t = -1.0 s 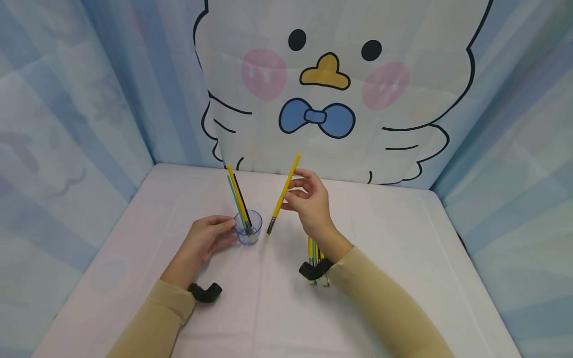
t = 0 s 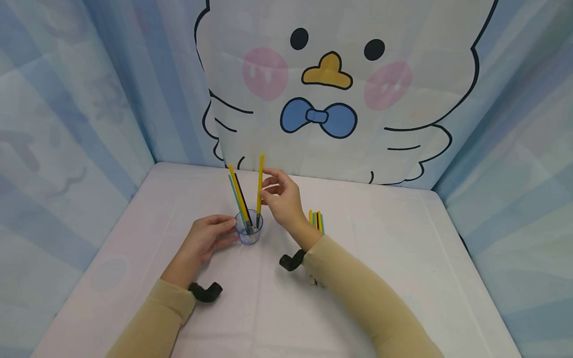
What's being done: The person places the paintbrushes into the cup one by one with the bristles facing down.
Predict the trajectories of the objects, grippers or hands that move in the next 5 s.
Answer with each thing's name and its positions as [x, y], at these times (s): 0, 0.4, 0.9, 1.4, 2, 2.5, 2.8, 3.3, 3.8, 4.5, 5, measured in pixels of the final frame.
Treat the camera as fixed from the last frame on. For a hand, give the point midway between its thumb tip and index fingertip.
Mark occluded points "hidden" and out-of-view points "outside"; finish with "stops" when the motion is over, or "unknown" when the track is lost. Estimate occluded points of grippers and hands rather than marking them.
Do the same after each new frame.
yellow flat paintbrush: [260, 195] [255, 199] [251, 201] stops
right hand: [263, 181] [258, 185] [253, 189] [257, 190] [274, 195] [290, 200] [303, 205] [320, 214] [327, 225] stops

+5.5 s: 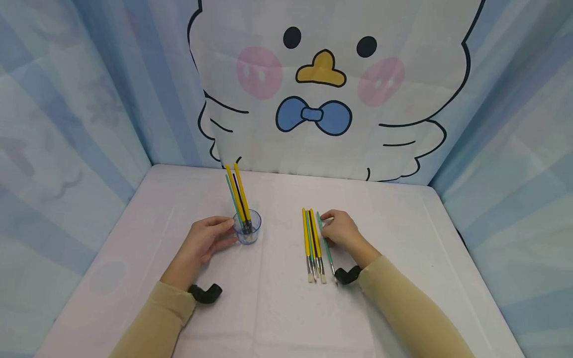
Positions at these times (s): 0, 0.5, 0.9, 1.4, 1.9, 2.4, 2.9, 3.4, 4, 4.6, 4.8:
green paintbrush: [327, 249] [318, 237] [299, 222] [280, 200] [266, 192] [257, 198] [248, 202] stops
right hand: [324, 226] [316, 214] [303, 197] [290, 179] [274, 171] [260, 180] [253, 186] [261, 190] [278, 197] [293, 204] [298, 206]

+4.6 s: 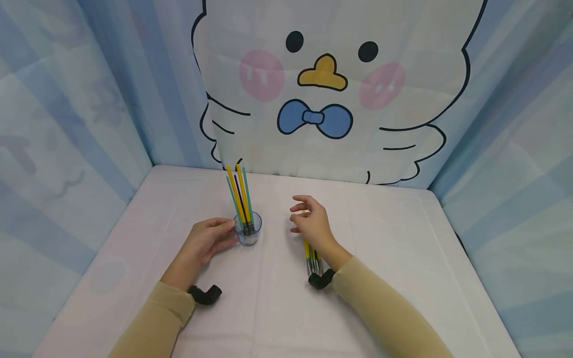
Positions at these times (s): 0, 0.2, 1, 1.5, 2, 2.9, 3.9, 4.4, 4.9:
yellow flat paintbrush: [316, 232] [316, 232] [316, 232] [316, 232] [317, 249] [322, 247] [305, 225] [291, 207] [278, 191]
right hand: [293, 206] [299, 208] [316, 219] [317, 228] [318, 229] [318, 229] [306, 208] [295, 191] [286, 178]

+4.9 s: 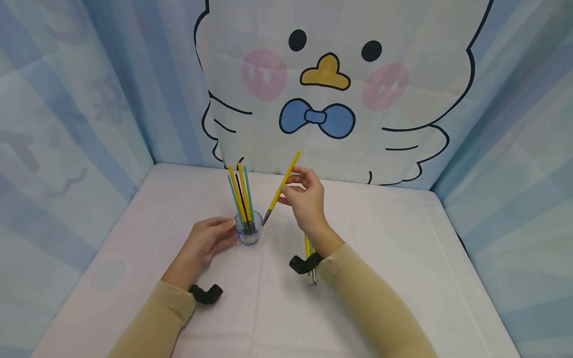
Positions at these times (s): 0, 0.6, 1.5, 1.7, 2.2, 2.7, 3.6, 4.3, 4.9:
yellow flat paintbrush: [279, 191] [263, 196] [250, 201] stops
right hand: [288, 177] [268, 181] [255, 189] [258, 192] [267, 196] [277, 200] [304, 209] [316, 225] [316, 227]

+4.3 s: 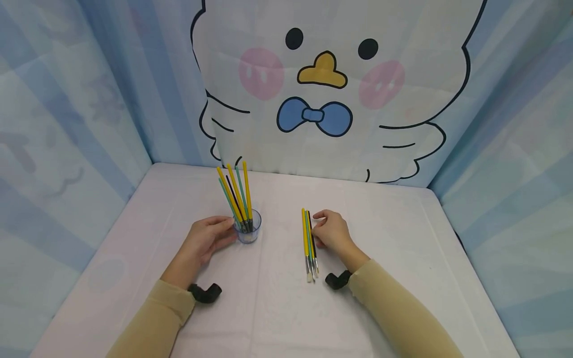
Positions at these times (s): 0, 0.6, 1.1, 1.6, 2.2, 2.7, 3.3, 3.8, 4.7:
thin black paintbrush: [313, 244] [313, 244] [312, 242] [312, 242] [315, 243] [318, 244] [313, 239] [306, 224] [282, 204]
right hand: [314, 224] [314, 225] [314, 225] [314, 226] [314, 228] [315, 227] [311, 221] [308, 209] [289, 189]

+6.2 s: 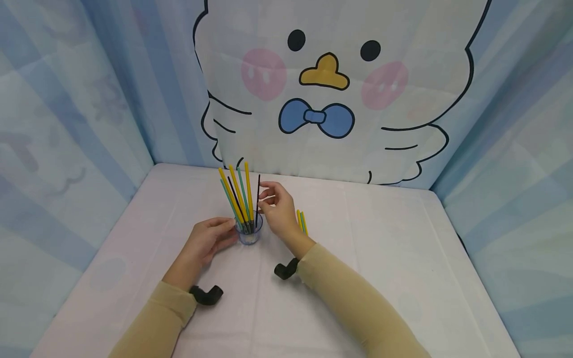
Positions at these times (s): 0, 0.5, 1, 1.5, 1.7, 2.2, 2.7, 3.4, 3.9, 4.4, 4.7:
right hand: [262, 193] [267, 199] [277, 203] [286, 207] [293, 208] [306, 212] [312, 224] [311, 229] stops

